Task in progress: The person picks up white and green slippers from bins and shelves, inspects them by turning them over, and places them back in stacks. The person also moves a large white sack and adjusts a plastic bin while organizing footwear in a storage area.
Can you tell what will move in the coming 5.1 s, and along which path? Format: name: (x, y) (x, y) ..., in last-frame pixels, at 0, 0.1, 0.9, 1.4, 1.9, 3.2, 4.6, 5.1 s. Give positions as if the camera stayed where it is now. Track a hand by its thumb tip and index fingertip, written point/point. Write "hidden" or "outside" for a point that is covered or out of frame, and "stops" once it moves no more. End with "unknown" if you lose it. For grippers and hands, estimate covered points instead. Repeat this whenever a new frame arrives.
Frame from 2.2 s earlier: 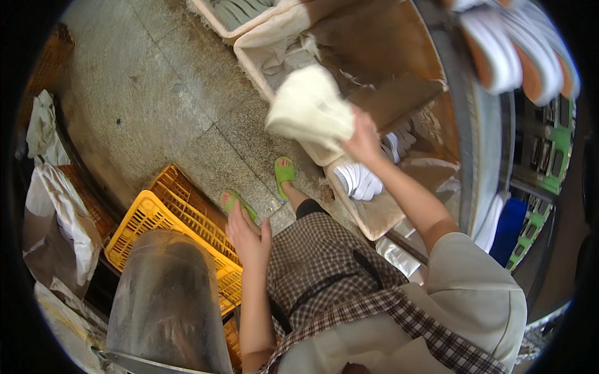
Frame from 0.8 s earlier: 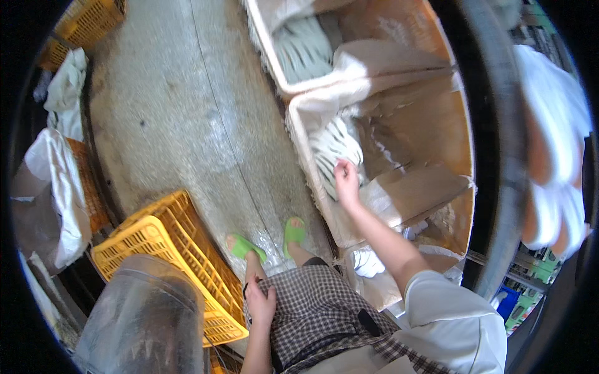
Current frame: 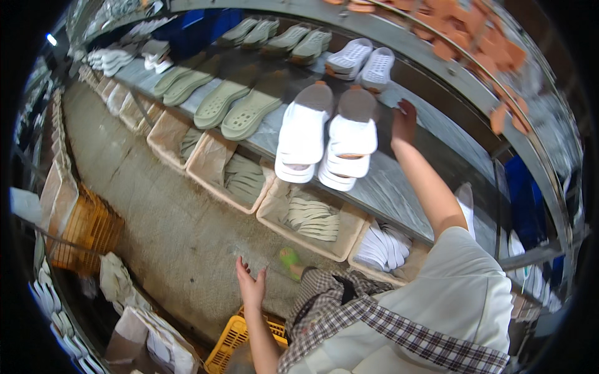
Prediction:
left hand: (262, 268)/(238, 255) (257, 273)/(234, 261) (253, 280)/(237, 270) (254, 270)/(246, 255) (267, 266)/(263, 254) (272, 267)/(267, 255) unknown
right hand: (396, 109)/(401, 101) (395, 100)/(400, 94) (411, 92)/(413, 98) (418, 157)/(412, 157) (341, 274)/(340, 259) (358, 289)/(339, 284) (334, 291)/(335, 289) (343, 282)/(343, 276)

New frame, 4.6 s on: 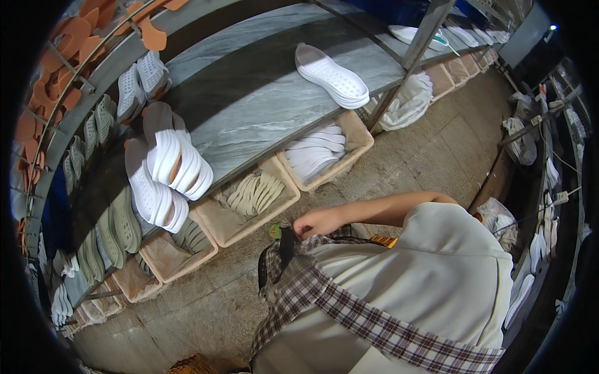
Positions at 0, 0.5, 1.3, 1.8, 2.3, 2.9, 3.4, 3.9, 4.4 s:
right hand: (303, 240)/(302, 236) (297, 230)/(292, 225) (199, 128)/(200, 136) (209, 134)/(203, 141) (259, 179)/(254, 179) (255, 246)/(251, 244) (255, 262)/(252, 259) (254, 265)/(251, 263) (235, 281)/(234, 279)

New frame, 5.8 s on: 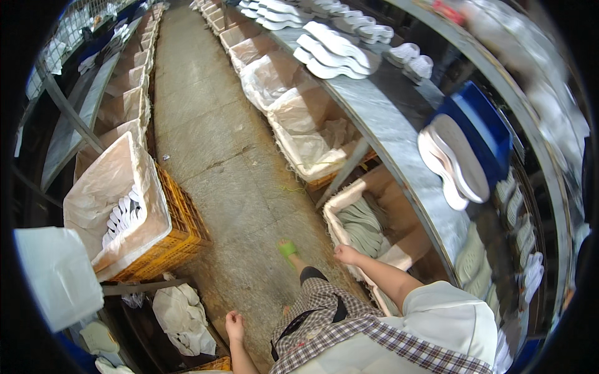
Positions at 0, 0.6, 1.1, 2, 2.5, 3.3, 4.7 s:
orange crate with beige liner: (318, 136) (315, 125) (319, 127) (288, 145) (260, 193) (252, 215) (248, 195)
left hand: (240, 316)/(239, 315) (253, 287)/(255, 292) (266, 291)/(268, 293) (244, 292)/(246, 292) (249, 330)/(248, 330) (233, 265)/(238, 266) (227, 267)/(217, 264)
right hand: (335, 256)/(335, 252) (299, 172)/(306, 161) (305, 160)/(307, 157) (286, 174)/(287, 169) (267, 236)/(267, 230) (243, 277)/(245, 274) (292, 197)/(294, 199)

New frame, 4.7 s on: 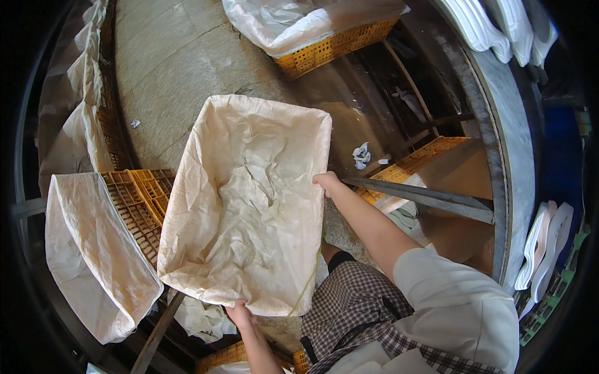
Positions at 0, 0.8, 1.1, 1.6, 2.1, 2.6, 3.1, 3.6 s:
orange crate with beige liner: (248, 204) (302, 149) (345, 109) (366, 101) (365, 120) stops
left hand: (243, 301)/(228, 291) (238, 207)/(233, 191) (290, 145)/(285, 140) (331, 143)/(322, 140) (301, 211)/(287, 207) (248, 302)/(247, 303) (291, 276)/(289, 277) (406, 339)/(409, 332)
right hand: (311, 178)/(314, 177) (393, 146)/(391, 144) (444, 123)/(444, 117) (439, 106)/(439, 101) (356, 130)/(355, 120) (334, 346)/(339, 340) (401, 367)/(400, 363) (414, 372)/(414, 369)

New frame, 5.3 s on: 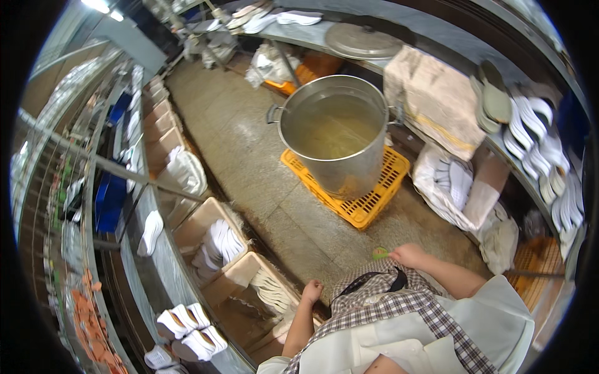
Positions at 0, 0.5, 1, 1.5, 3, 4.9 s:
left hand: (322, 285)/(318, 283) (329, 297)/(324, 298) (325, 293)/(321, 293) (318, 304)/(314, 304) (425, 331)/(422, 333) (338, 307)/(334, 307)
right hand: (391, 256)/(397, 257) (379, 251)/(374, 246) (377, 261)/(373, 255) (365, 269)/(361, 264) (360, 276)/(354, 279) (353, 261)/(349, 258)

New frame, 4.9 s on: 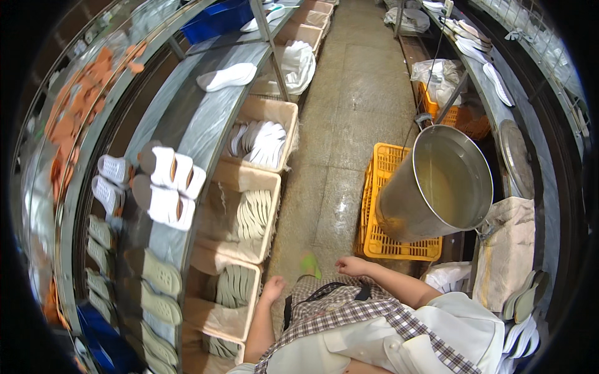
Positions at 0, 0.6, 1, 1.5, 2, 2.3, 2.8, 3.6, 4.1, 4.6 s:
beige crate with white sack liner: (288, 67) (288, 67) (288, 67) (288, 67) (281, 69) (291, 63) (330, 44) (322, 62) (332, 86) (328, 93)
left hand: (287, 287)/(284, 283) (295, 200)/(292, 197) (310, 145)/(307, 145) (306, 106)/(299, 101) (291, 98)/(288, 97) (294, 88)/(291, 88) (336, 82)/(333, 81) (310, 89)/(313, 88) (295, 86)/(298, 81) (271, 78)/(276, 72)
right hand: (342, 275)/(340, 268) (323, 191)/(324, 189) (342, 135)/(342, 137) (356, 131)/(356, 135) (341, 127)/(341, 130) (329, 98)/(334, 100) (341, 68)/(349, 68) (338, 79)/(354, 89) (323, 75)/(340, 82) (303, 65)/(321, 67)

